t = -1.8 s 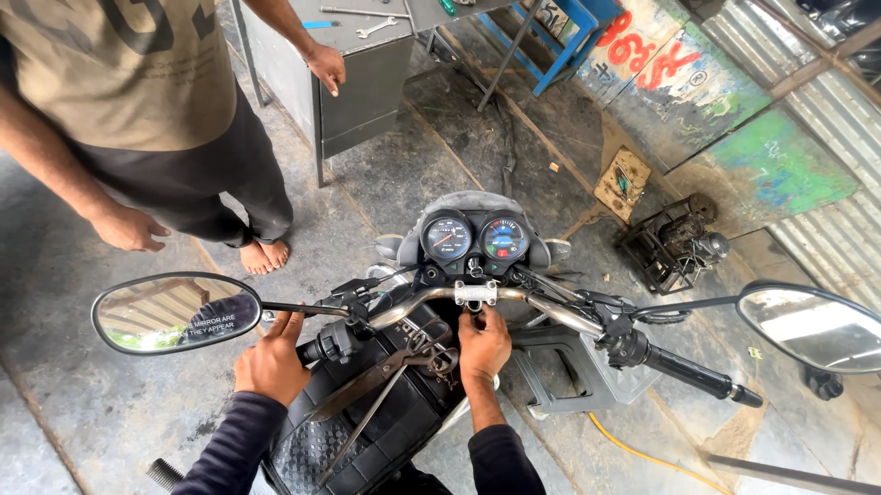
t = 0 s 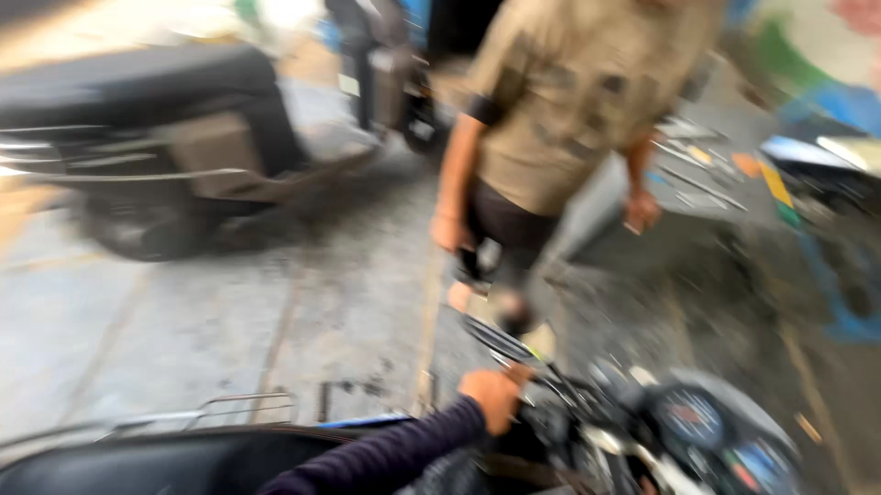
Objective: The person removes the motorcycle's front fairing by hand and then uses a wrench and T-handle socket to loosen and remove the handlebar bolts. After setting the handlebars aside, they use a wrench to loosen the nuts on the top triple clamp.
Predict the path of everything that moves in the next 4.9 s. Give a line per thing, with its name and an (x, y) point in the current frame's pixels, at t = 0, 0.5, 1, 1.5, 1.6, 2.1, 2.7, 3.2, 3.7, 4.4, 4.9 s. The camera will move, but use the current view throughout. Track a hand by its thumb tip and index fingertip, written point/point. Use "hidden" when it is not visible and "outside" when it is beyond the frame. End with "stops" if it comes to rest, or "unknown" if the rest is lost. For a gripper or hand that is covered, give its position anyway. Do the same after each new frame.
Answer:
left hand: (502, 411)/(513, 387) (495, 382)/(523, 341) stops
right hand: (615, 445)/(635, 453) (654, 464)/(670, 482) (647, 462)/(659, 483) (649, 463)/(662, 477) (651, 462)/(667, 474) (651, 467)/(665, 479) (646, 460)/(658, 477) (654, 457)/(669, 475) (656, 457)/(670, 468) (653, 462)/(672, 472) (652, 454)/(668, 477)

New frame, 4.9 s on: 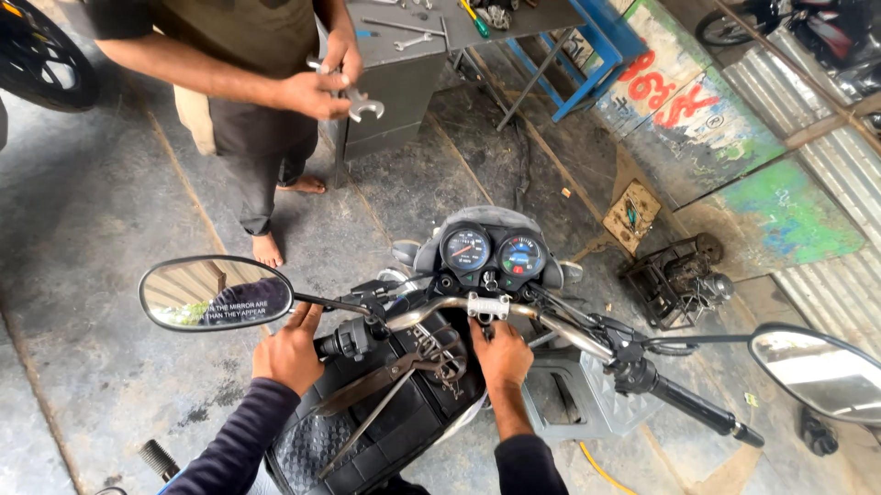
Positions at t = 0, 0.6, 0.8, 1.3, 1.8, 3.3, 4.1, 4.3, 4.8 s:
rusty metal snips with loop handles: (385, 375) (385, 375) (385, 375) (385, 375) (381, 371) (369, 240) (291, 189) (302, 194) (298, 179)
steel T-handle socket wrench: (372, 417) (372, 417) (372, 417) (372, 417) (372, 417) (588, 435) (504, 240) (487, 235) (466, 235)
left hand: (311, 355)/(317, 300) (316, 357)/(321, 301) (316, 357)/(320, 300) (313, 356)/(321, 300) (341, 391)/(337, 375) (343, 332)/(352, 325) (269, 212)/(284, 235) (281, 216)/(295, 235) (275, 205)/(309, 210)
right hand: (474, 321)/(492, 329) (479, 323)/(495, 328) (477, 325)/(494, 324) (479, 323)/(491, 333) (454, 350)/(465, 353) (530, 426)/(523, 419) (479, 252)/(474, 250) (470, 250)/(467, 248) (460, 254)/(457, 253)

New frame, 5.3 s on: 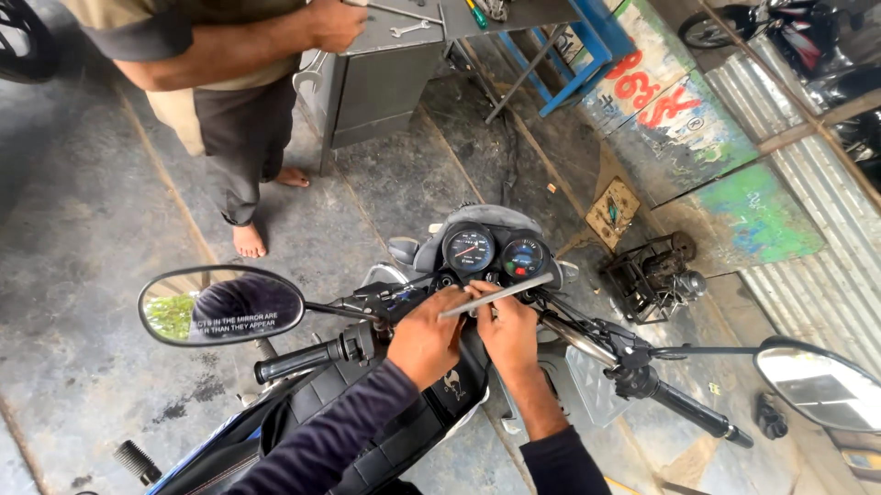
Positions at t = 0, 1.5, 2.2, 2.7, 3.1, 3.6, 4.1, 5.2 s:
steel T-handle socket wrench: (496, 296) (456, 314) (465, 324) (466, 311) (479, 335) (487, 329) (474, 317) (509, 321)
left hand: (451, 321)/(462, 291) (472, 326)/(485, 313) (473, 322)/(489, 309) (477, 327)/(493, 309) (473, 327)/(486, 312) (473, 323)/(489, 306) (472, 322)/(486, 310) (455, 305)/(476, 295)
right hand: (475, 292)/(476, 281) (470, 333)/(495, 319) (475, 338)/(495, 325) (467, 339)/(493, 351) (501, 335)/(501, 309) (483, 336)/(498, 342) (476, 326)/(509, 329) (505, 290)/(507, 311)

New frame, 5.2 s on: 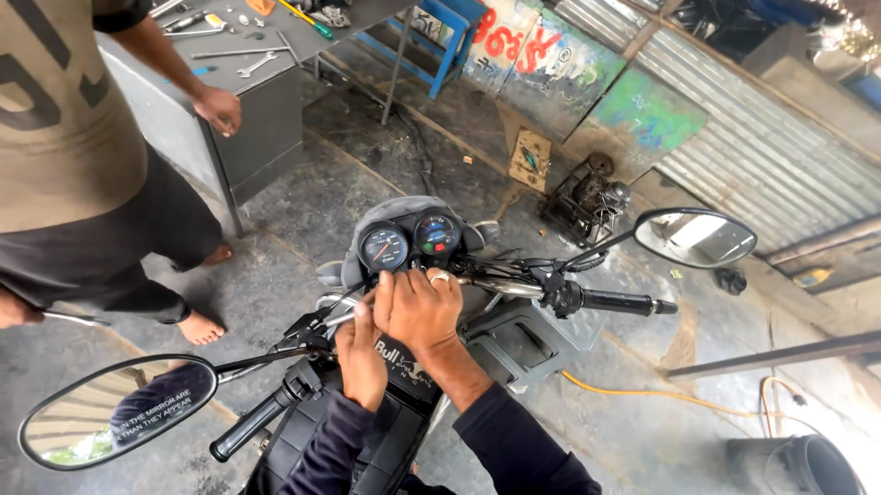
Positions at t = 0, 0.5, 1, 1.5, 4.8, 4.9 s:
steel T-handle socket wrench: (372, 296) (357, 268) (358, 342) (341, 345) hidden hidden
left hand: (364, 306)/(386, 290) (373, 279)/(353, 270) (349, 328)/(368, 289) (324, 363)/(316, 335) (392, 339)/(380, 329) (425, 354)/(413, 343)
right hand: (385, 273)/(400, 291) (377, 333)/(377, 327) (365, 318)/(343, 340) (349, 340)/(342, 353) (428, 403)/(437, 385) (434, 381)/(446, 366)

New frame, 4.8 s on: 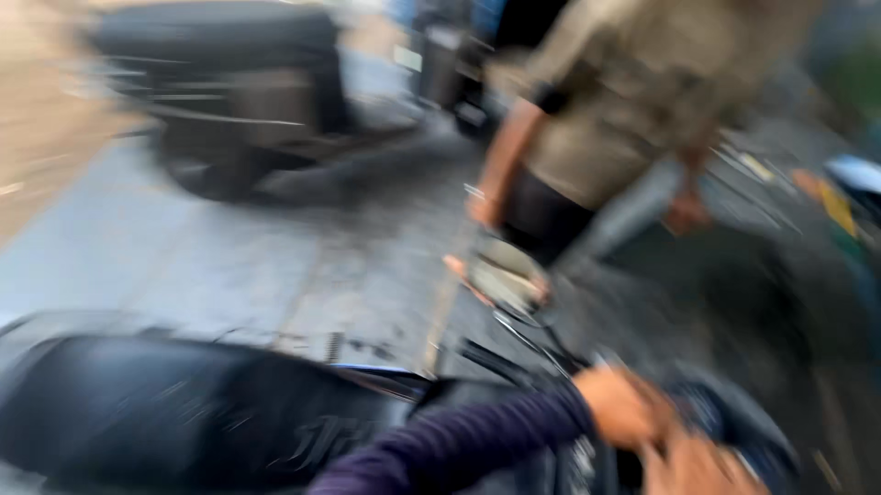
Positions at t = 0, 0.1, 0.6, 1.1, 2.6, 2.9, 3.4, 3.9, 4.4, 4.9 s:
steel T-handle socket wrench: hidden hidden (732, 447) (782, 452) (765, 471) (797, 486) (792, 493) outside outside outside
left hand: (644, 409)/(645, 392) (664, 447)/(665, 428) (715, 430)/(706, 422) (721, 436)/(749, 418) outside/(757, 485) (702, 488)/(763, 489) (724, 458)/(687, 437) (709, 447)/(676, 449) outside outside
right hand: (641, 461)/(663, 465) (665, 458)/(689, 466) (721, 452)/(744, 471) (806, 478)/outside outside outside outside outside outside/(760, 489) outside

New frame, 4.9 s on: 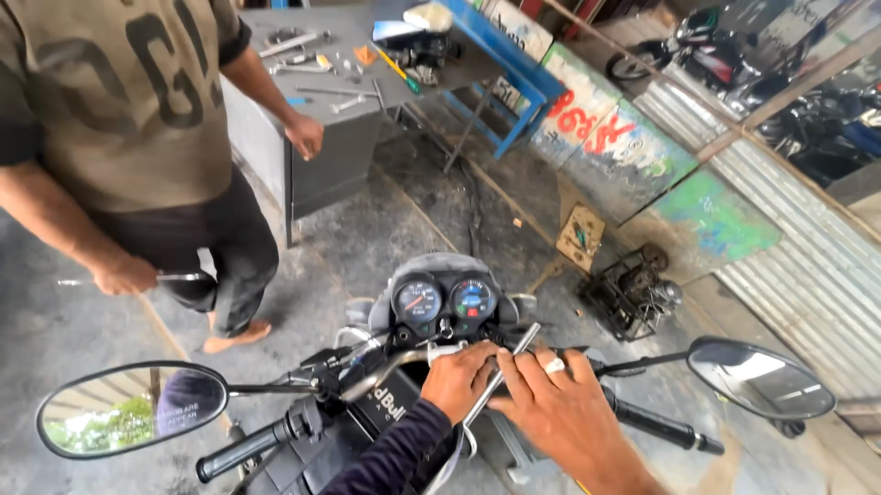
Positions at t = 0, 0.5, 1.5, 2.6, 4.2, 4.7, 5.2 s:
steel T-handle socket wrench: (498, 375) (474, 381) (483, 381) (474, 396) hidden hidden (476, 413)
black-headed ignition key: (446, 329) (437, 331) (339, 258) hidden hidden hidden hidden
left hand: (488, 367)/(492, 350) (448, 328)/(432, 337) (326, 238)/(344, 250) (362, 303)/(365, 298) unknown
right hand: (497, 401)/(504, 352) (481, 392)/(505, 383) (465, 358)/(489, 364) (481, 404)/(478, 400) unknown

